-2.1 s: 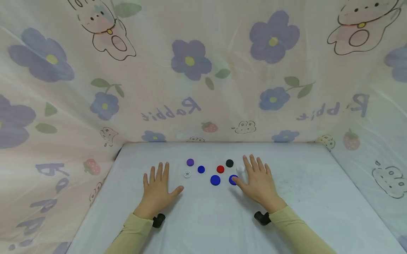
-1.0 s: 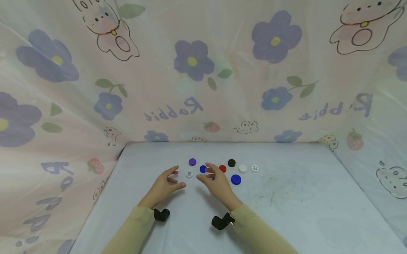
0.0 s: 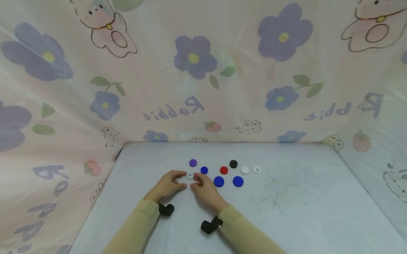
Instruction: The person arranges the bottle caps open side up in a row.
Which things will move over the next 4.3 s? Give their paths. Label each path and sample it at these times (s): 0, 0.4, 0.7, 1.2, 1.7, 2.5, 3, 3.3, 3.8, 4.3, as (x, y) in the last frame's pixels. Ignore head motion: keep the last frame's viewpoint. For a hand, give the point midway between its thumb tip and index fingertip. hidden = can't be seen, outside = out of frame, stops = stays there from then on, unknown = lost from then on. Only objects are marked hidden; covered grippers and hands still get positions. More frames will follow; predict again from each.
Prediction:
white bottle cap with printed code: (190, 175) (190, 175) (190, 176) (189, 180) (190, 182) (193, 188) (195, 188) (194, 188) (195, 192) (196, 194)
left hand: (188, 181) (188, 180) (188, 181) (189, 185) (190, 186) (194, 191) (195, 189) (194, 190) (194, 192) (194, 194)
right hand: (194, 181) (194, 181) (194, 181) (193, 182) (193, 183) (196, 191) (198, 190) (199, 190) (201, 191) (199, 197)

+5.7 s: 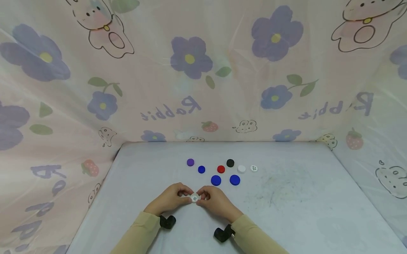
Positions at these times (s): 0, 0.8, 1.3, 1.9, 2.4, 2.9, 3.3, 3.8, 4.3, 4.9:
large blue bottle cap: (216, 181) (216, 181) (216, 181) (216, 181) (216, 181) (214, 181) (210, 184) (209, 181) (205, 181) (206, 179)
left hand: (194, 199) (193, 199) (194, 192) (209, 181) (210, 183) (210, 186) (209, 187) (208, 184) (204, 182) (204, 180)
right hand: (198, 201) (198, 200) (211, 193) (221, 186) (220, 186) (218, 187) (216, 188) (214, 184) (210, 183) (210, 183)

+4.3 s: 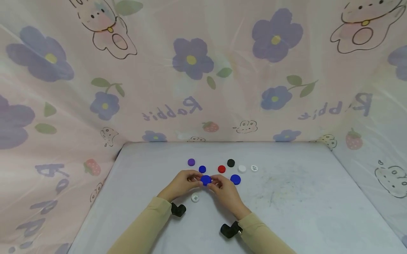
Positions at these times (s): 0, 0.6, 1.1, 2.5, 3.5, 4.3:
large blue bottle cap: (206, 180) (207, 179) (206, 179) (205, 185) (204, 195) (203, 198)
left hand: (205, 182) (205, 179) (205, 180) (203, 191) (200, 200) (200, 201)
right hand: (210, 183) (211, 182) (211, 181) (209, 187) (208, 196) (207, 200)

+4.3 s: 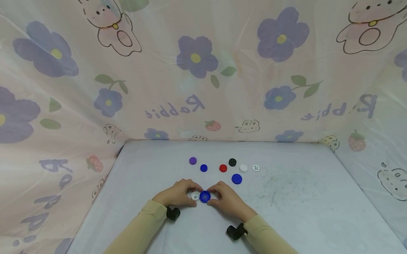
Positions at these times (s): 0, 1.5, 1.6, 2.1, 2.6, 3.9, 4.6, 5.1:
left hand: (201, 200) (233, 181) (236, 180) (239, 183) (240, 185) (242, 187) (243, 185) (242, 183)
right hand: (209, 199) (248, 182) (249, 181) (247, 179) (244, 182) (245, 186) (246, 184) (246, 182)

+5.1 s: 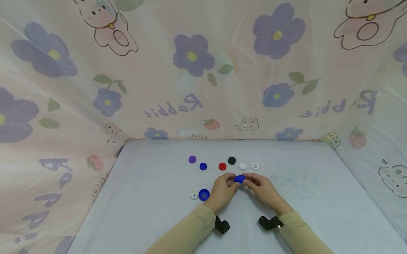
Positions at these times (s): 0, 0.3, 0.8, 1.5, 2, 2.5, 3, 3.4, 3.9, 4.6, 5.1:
large blue bottle cap: (240, 179) (240, 179) (242, 180) (239, 180) (240, 178) (224, 179) (218, 190) (216, 193) stops
left hand: (241, 181) (240, 181) (241, 181) (238, 178) (239, 180) (224, 181) (218, 193) (214, 199) (213, 199) (213, 199) (208, 187)
right hand: (245, 180) (246, 179) (248, 179) (245, 181) (244, 180) (229, 181) (221, 192) (220, 195) (219, 197) (220, 196) (222, 189)

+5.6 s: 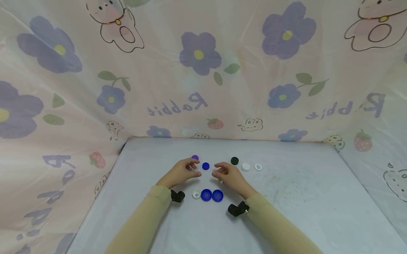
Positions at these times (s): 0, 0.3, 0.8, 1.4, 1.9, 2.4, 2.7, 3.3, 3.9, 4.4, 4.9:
small blue bottle cap: (205, 166) (205, 166) (207, 166) (206, 169) (205, 171) (206, 169) (206, 169) (211, 170) stops
left hand: (202, 169) (203, 169) (206, 171) (205, 173) (205, 174) (206, 173) (206, 172) (212, 173) stops

